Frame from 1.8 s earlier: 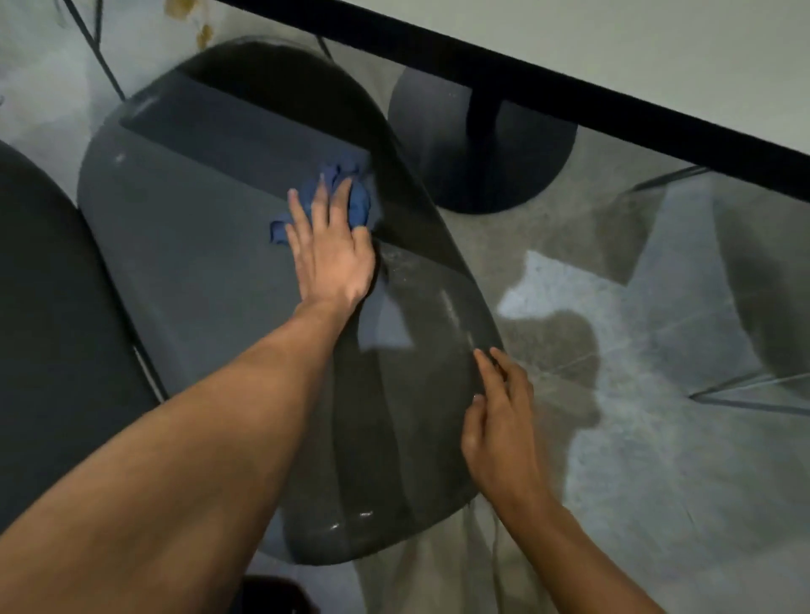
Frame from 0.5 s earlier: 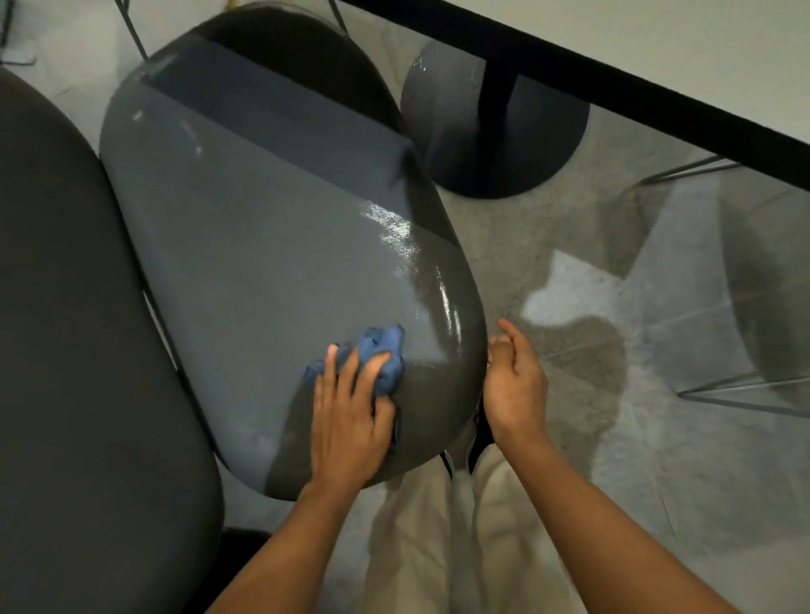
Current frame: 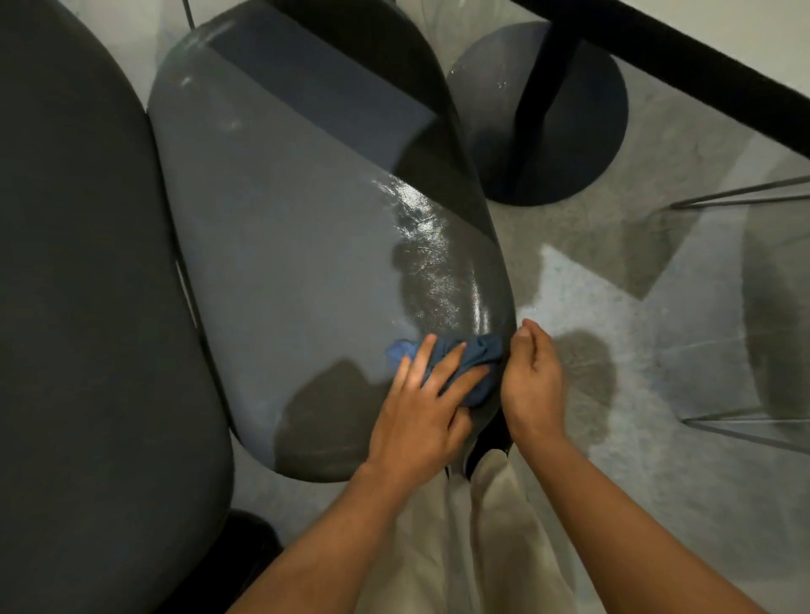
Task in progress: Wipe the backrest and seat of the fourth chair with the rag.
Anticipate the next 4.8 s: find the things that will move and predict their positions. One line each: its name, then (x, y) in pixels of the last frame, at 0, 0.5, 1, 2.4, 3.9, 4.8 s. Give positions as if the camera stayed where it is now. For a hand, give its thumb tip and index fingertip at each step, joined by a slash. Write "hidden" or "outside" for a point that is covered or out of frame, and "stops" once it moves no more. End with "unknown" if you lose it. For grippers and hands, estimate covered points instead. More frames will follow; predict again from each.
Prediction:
blue rag: (452, 365) (328, 345) (280, 335) (284, 137) (295, 199) (397, 291)
left hand: (458, 407)/(476, 363) (354, 365)/(341, 330) (303, 351)/(287, 315) (290, 168)/(290, 125) (316, 228)/(309, 182) (405, 324)/(410, 282)
right hand: (523, 331)/(523, 320) (470, 359)/(491, 316) (388, 304)/(394, 253) (351, 261)/(365, 173) (362, 256)/(364, 176) (428, 311)/(451, 240)

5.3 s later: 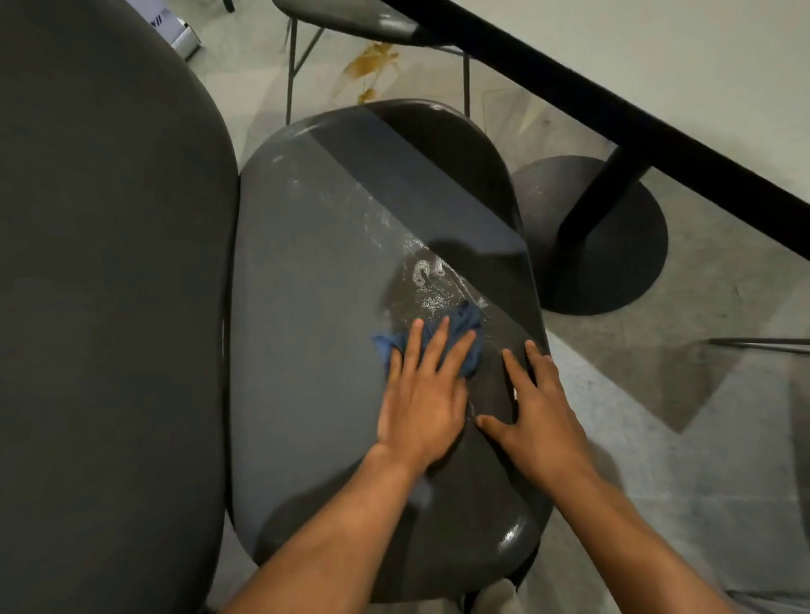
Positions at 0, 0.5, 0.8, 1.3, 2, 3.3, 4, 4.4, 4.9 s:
blue rag: (438, 343) (364, 287) (364, 310) (379, 172) (420, 218) (486, 298) (514, 386) (521, 372) (508, 502)
left hand: (457, 381)/(463, 335) (392, 311)/(377, 269) (365, 336)/(372, 299) (407, 189)/(397, 157) (427, 251)/(438, 223) (505, 324)/(509, 287) (522, 423)/(539, 386) (519, 401)/(541, 367) (507, 540)/(535, 497)
right hand: (475, 413)/(510, 342) (458, 335)/(497, 266) (444, 302)/(480, 221) (442, 309)/(476, 223) (445, 308)/(478, 223) (552, 379)/(553, 358) (549, 404)/(546, 380) (560, 424)/(542, 407) (566, 418)/(545, 410)

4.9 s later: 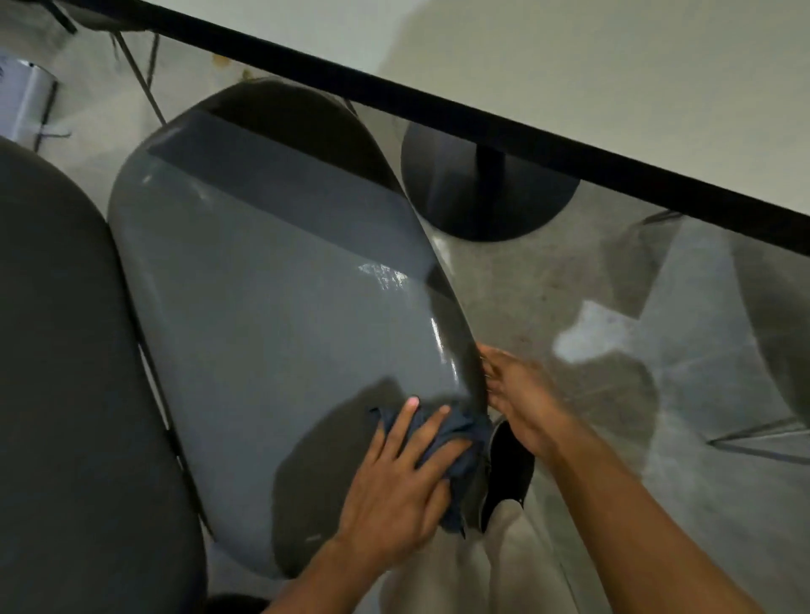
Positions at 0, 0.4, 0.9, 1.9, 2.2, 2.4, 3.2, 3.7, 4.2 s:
blue rag: (440, 447) (439, 431) (440, 439) (246, 305) (335, 280) (239, 286) (145, 169) (308, 159) (364, 209)
left hand: (446, 480)/(463, 435) (449, 466)/(454, 419) (438, 465)/(440, 418) (262, 313)/(243, 287) (347, 304)/(352, 264) (248, 307)/(245, 275) (165, 177)/(139, 153) (309, 190)/(325, 159) (389, 236)/(391, 198)
right hand: (479, 354)/(458, 353) (473, 358)/(462, 353) (470, 353)/(464, 350) (381, 295)/(391, 244) (366, 238)/(365, 192) (336, 250)/(349, 188) (331, 273)/(350, 191) (328, 275)/(345, 187) (405, 346)/(412, 291)

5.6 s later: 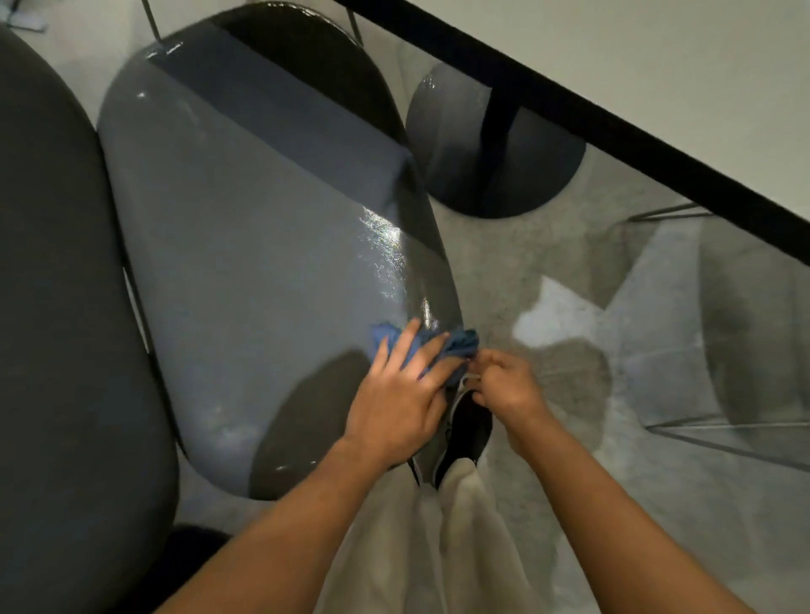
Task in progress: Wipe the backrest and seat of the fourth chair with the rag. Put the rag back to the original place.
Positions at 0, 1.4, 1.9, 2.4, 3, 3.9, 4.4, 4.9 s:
blue rag: (428, 351) (359, 382) (347, 415) (449, 514) hidden hidden hidden hidden
left hand: (435, 389)/(449, 356) (355, 376)/(320, 330) (328, 391)/(336, 396) (381, 466)/(387, 469) unknown
right hand: (473, 366)/(455, 371) (356, 416)/(388, 368) (376, 431)/(375, 403) (550, 558)/(539, 488) unknown

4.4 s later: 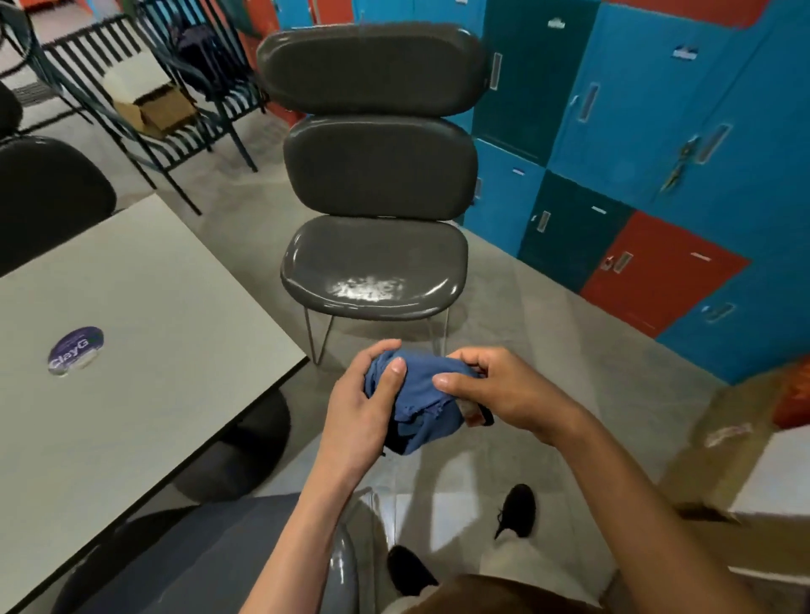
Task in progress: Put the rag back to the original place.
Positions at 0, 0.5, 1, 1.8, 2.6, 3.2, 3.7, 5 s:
blue rag: (421, 399) (568, 335) (612, 262) (566, 100) (528, 16) (444, 3) (395, 3) outside
left hand: (399, 357)/(399, 340) (537, 295)/(543, 295) (581, 228)/(589, 224) (543, 77)/(547, 73) outside outside outside outside
right hand: (436, 378)/(439, 384) (575, 311)/(569, 321) (616, 240)/(615, 251) (566, 86)/(572, 94) (521, 6)/(526, 13) outside outside/(380, 3) outside

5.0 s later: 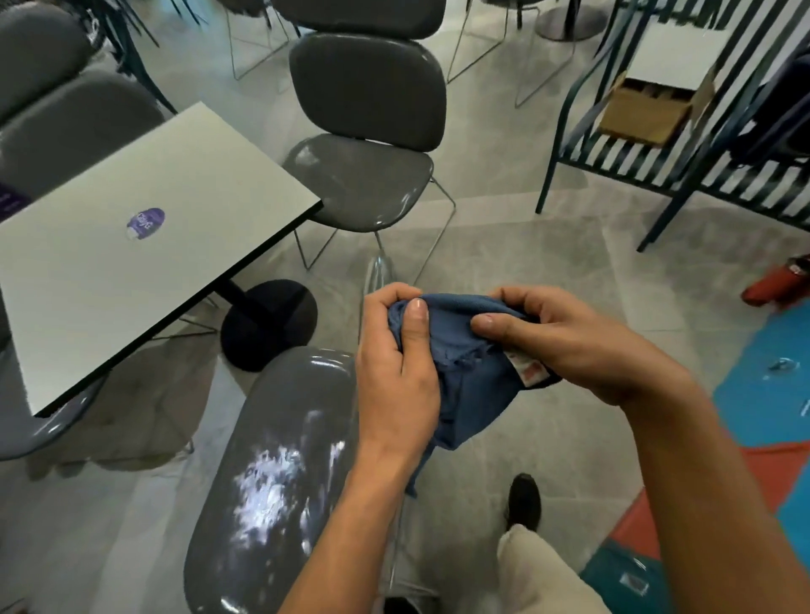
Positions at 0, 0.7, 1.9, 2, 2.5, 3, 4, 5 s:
blue rag: (466, 365) (589, 191) (521, 27) (528, 11) outside outside outside outside
left hand: (415, 298)/(426, 299) (550, 145)/(559, 142) (500, 8)/(502, 7) outside outside outside outside outside
right hand: (474, 322)/(466, 321) (592, 165)/(589, 176) (526, 10)/(525, 20) outside/(531, 7) outside outside outside outside

